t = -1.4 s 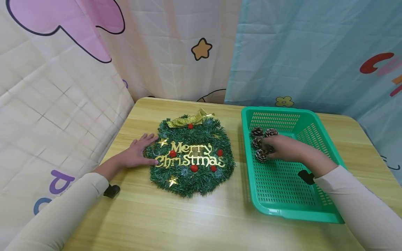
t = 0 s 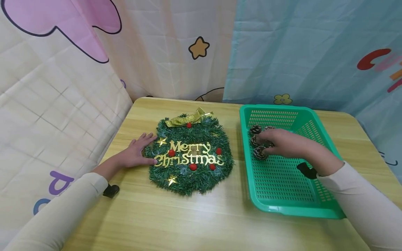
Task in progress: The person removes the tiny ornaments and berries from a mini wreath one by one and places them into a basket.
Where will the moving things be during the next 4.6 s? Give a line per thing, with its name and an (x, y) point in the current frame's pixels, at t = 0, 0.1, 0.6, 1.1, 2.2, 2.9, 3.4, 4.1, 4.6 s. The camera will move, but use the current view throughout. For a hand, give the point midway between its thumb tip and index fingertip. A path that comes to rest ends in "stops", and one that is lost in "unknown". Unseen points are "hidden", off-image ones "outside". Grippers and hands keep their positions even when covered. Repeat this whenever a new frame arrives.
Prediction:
small red berry ornament: (219, 151) (219, 151) (219, 151) (219, 151) (219, 151) (219, 151) (219, 151) (217, 150) (217, 142)
right hand: (258, 148) (257, 148) (241, 142) (220, 143) (207, 144) (214, 148) (218, 150) (217, 147) (219, 139)

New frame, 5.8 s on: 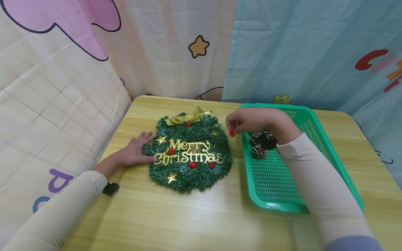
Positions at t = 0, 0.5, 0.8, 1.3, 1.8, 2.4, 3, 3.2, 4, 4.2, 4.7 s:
small red berry ornament: (232, 133) (244, 133) (254, 135) (268, 141) (273, 147) (273, 151) (277, 151) (277, 151) (272, 156) stops
right hand: (233, 133) (245, 134) (255, 135) (270, 141) (274, 147) (274, 151) (276, 151) (278, 152) (274, 156) (274, 155) (271, 151)

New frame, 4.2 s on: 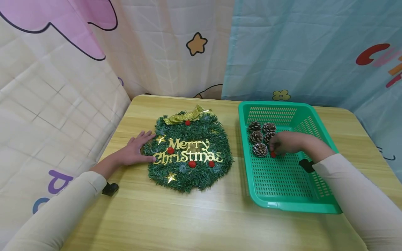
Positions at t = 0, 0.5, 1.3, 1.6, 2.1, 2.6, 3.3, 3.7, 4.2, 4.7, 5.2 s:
right hand: (275, 153) (271, 149) (258, 149) (247, 148) (219, 147) (201, 152) (197, 160) (198, 161) (201, 162) (207, 161) (210, 159)

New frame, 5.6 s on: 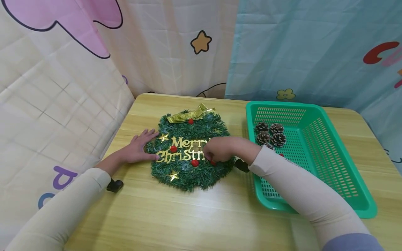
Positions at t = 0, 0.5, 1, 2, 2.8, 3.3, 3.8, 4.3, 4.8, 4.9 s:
small red berry ornament: (213, 162) (212, 159) (217, 151) (261, 147) (287, 149) (287, 152) (286, 156) stops
right hand: (213, 159) (211, 159) (218, 152) (261, 152) (287, 149) (287, 153) (287, 156) (287, 155) (288, 149) (288, 147)

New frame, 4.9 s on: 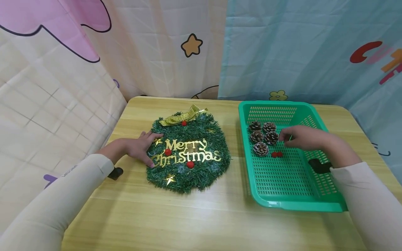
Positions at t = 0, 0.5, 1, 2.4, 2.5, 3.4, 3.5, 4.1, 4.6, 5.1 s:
right hand: (281, 144) (275, 145) (252, 144) (185, 151) (185, 154) (185, 165) (185, 166) (187, 166) (186, 166) (182, 166)

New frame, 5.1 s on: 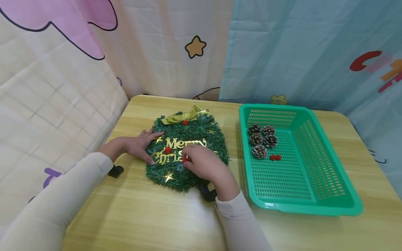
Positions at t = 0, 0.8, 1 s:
small red berry ornament: (185, 160) (185, 120) (190, 116)
right hand: (182, 164) (182, 123) (188, 118)

